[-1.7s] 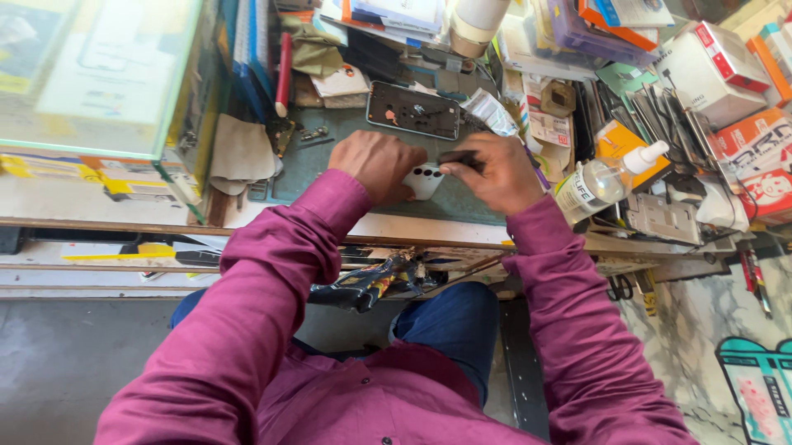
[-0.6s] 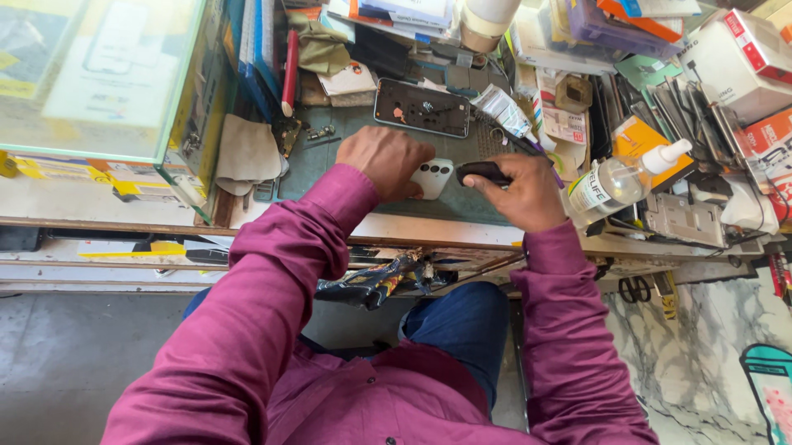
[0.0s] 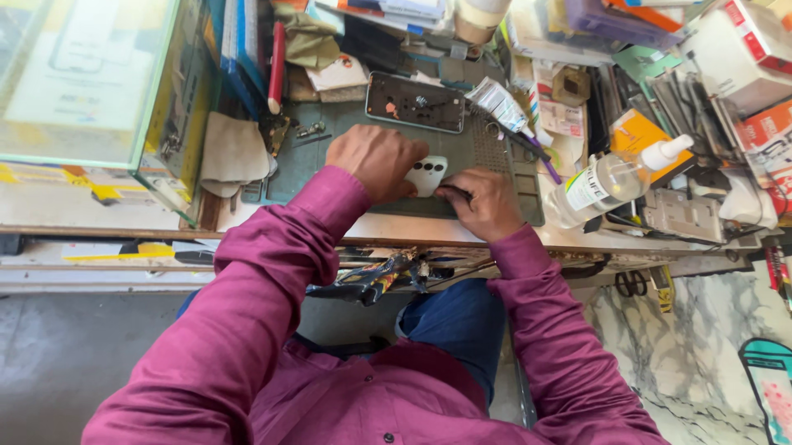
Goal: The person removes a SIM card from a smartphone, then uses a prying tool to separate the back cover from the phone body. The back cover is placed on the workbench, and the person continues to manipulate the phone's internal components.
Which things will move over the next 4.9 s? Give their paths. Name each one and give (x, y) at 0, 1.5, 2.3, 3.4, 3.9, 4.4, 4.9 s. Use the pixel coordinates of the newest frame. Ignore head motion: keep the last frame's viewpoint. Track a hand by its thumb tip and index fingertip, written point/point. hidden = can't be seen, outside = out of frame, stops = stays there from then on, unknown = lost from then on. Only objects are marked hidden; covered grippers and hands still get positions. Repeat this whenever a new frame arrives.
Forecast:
light blue smartphone body: (420, 176) (386, 143) (380, 136) (363, 135) (370, 134) (368, 135) (360, 130)
light blue phone back cover: (423, 177) (389, 139) (381, 132) (364, 132) (371, 131) (369, 131) (361, 127)
thin black prying card: (453, 190) (460, 156) (413, 183) (402, 182) (394, 186) (379, 202) (399, 193)
left hand: (410, 193)/(413, 161) (415, 150)/(395, 128) (405, 148)/(384, 103) (393, 156)/(359, 106) (401, 158)/(368, 105) (399, 155)/(362, 105) (395, 140)/(351, 100)
right hand: (441, 191)/(444, 189) (435, 152)/(438, 145) (392, 178)/(393, 178) (382, 177)/(388, 178) (376, 185)/(384, 196) (366, 206)/(377, 207) (384, 201)/(392, 198)

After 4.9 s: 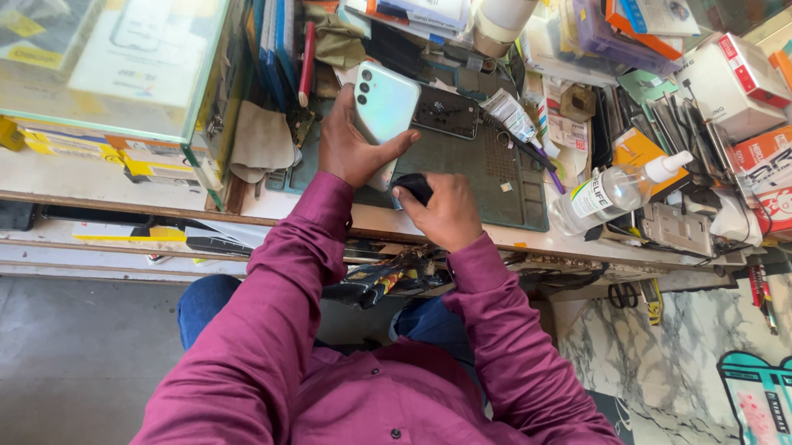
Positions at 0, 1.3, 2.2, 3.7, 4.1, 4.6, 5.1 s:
light blue smartphone body: (381, 124) (387, 128) (425, 175) (423, 155) (419, 150) (415, 137) (428, 129)
light blue phone back cover: (382, 121) (381, 123) (434, 180) (431, 157) (426, 151) (420, 137) (428, 130)
thin black prying card: (412, 187) (444, 196) (483, 187) (483, 169) (474, 183) (477, 167) (489, 137)
left hand: (414, 135)/(375, 95) (403, 108)/(382, 101) (429, 206)/(457, 153) (424, 185)/(445, 119) (424, 179)/(442, 109) (426, 169)/(423, 96) (443, 162)/(417, 90)
right hand: (398, 194)/(405, 192) (418, 190)/(434, 185) (459, 192)/(469, 177) (459, 178)/(463, 180) (452, 183)/(446, 181) (459, 176)/(459, 166) (463, 148)/(460, 150)

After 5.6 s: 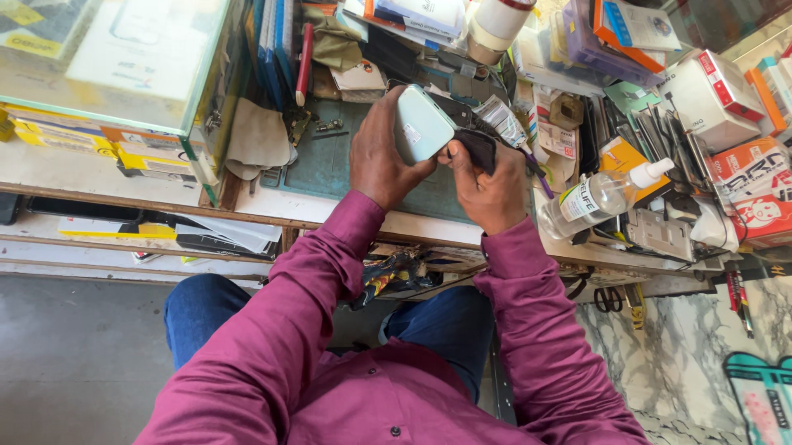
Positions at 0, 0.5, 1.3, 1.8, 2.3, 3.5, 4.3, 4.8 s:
light blue smartphone body: (420, 125) (414, 123) (416, 130) (434, 142) (444, 148) (426, 126) stops
light blue phone back cover: (418, 126) (412, 124) (415, 131) (434, 143) (444, 149) (423, 135) (422, 127) (422, 126)
thin black prying card: (475, 148) (459, 148) (463, 150) (479, 127) (479, 134) (472, 124) (471, 147) (493, 136)
left hand: (431, 155)/(402, 86) (427, 156)/(396, 87) (430, 163)/(399, 93) (437, 174)/(427, 103) (439, 182)/(434, 110) (442, 161)/(404, 96) (435, 159)/(403, 88) (433, 162)/(402, 86)
right hand: (451, 142)/(445, 146) (439, 143)/(445, 146) (444, 148)/(450, 155) (465, 146)/(483, 146) (459, 139)/(475, 140) (458, 146)/(460, 137) (449, 148)/(451, 149) (475, 147)/(474, 142)

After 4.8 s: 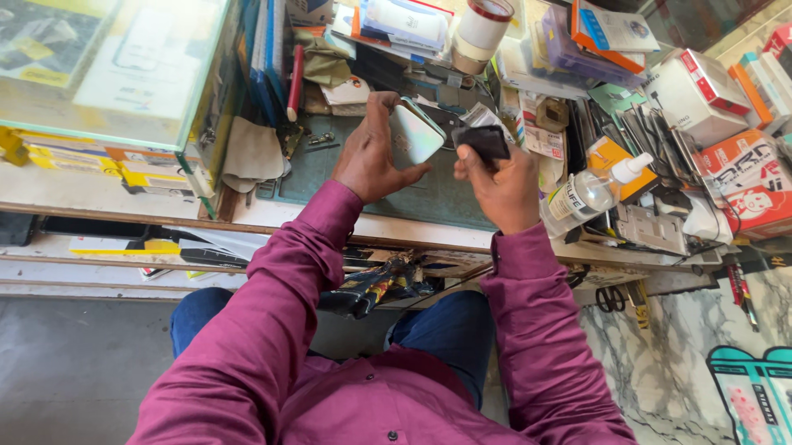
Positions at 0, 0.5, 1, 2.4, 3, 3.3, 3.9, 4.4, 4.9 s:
light blue smartphone body: (416, 130) (444, 185) (424, 259) (425, 312) (425, 317) (426, 316) (427, 314) (427, 311) (406, 329)
light blue phone back cover: (413, 135) (442, 186) (422, 254) (414, 316) (408, 315) (408, 315) (409, 314) (408, 310) (406, 331)
thin black prying card: (481, 142) (458, 167) (439, 188) stops
left hand: (426, 169)/(393, 98) (429, 220)/(444, 147) (442, 307)/(478, 301) (418, 341)/(408, 255) (412, 339)/(409, 249) (413, 339)/(409, 249) (411, 338)/(408, 248) (421, 339)/(402, 248) (407, 300)/(425, 268)
right hand: (464, 153)/(464, 148) (491, 183)/(454, 176) (476, 280)/(438, 262) (431, 366)/(421, 292) (440, 362)/(424, 292) (441, 361)/(426, 291) (447, 354)/(424, 290) (419, 350)/(427, 290) (430, 341)/(427, 314)

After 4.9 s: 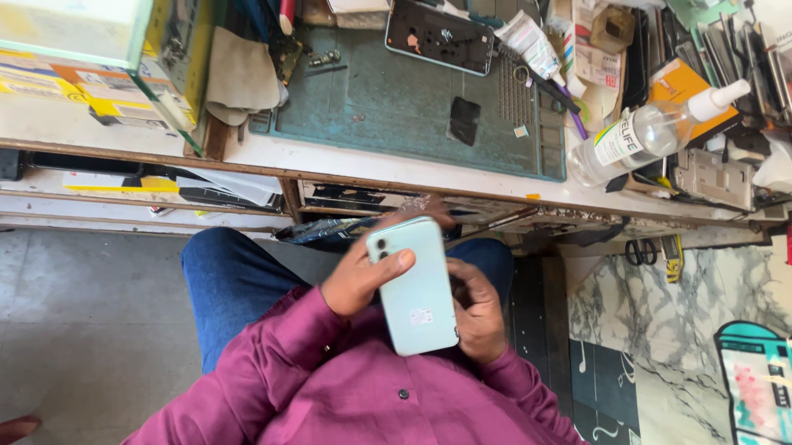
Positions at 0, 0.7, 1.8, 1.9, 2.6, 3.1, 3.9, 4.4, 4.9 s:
light blue smartphone body: (413, 284) (412, 259) (416, 259) (415, 259) (413, 260) (413, 263) (411, 255) (417, 256) (407, 247)
light blue phone back cover: (413, 287) (415, 290) (419, 301) (419, 301) (418, 305) (418, 307) (419, 302) (419, 306) (417, 297)
left hand: (414, 259)/(441, 219) (356, 266)/(447, 241) (367, 264)/(449, 246) (366, 263)/(449, 246) (362, 236)/(449, 246) (370, 229)/(449, 245) (387, 222)/(442, 240) (396, 220)/(442, 237) (381, 213)/(432, 229)
right hand: (441, 295)/(440, 266) (421, 287)/(427, 274) (432, 287)/(444, 288) (432, 287)/(445, 290) (414, 300)/(430, 294) (414, 302)/(432, 301) (399, 308)/(404, 286) stops

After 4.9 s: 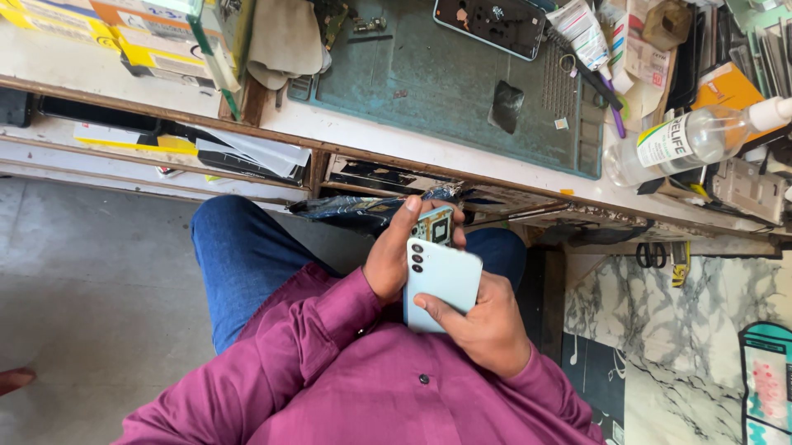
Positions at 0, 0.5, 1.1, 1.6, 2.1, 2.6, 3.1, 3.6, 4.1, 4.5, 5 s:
light blue smartphone body: (433, 234) (440, 239) (427, 243) (408, 227) (416, 253) (390, 251) (377, 249) stops
light blue phone back cover: (441, 286) (445, 291) (450, 292) (442, 271) (487, 285) (603, 202) (568, 99) (497, 122) (461, 71) stops
left hand: (411, 197)/(458, 217) (415, 197)/(466, 219) (401, 190)/(457, 210) (373, 191)/(451, 191) (373, 191)/(442, 189) (323, 187)/(412, 180) (303, 187)/(395, 177) stops
right hand: (421, 300)/(426, 278) (428, 309)/(433, 281) (430, 313)/(434, 290) (429, 305)/(432, 289) (459, 322)/(458, 304) (568, 231)/(579, 220) (579, 127)/(588, 115) (538, 149)/(526, 115) (497, 95)/(483, 66) (489, 124)/(495, 83) (503, 118)/(511, 77)

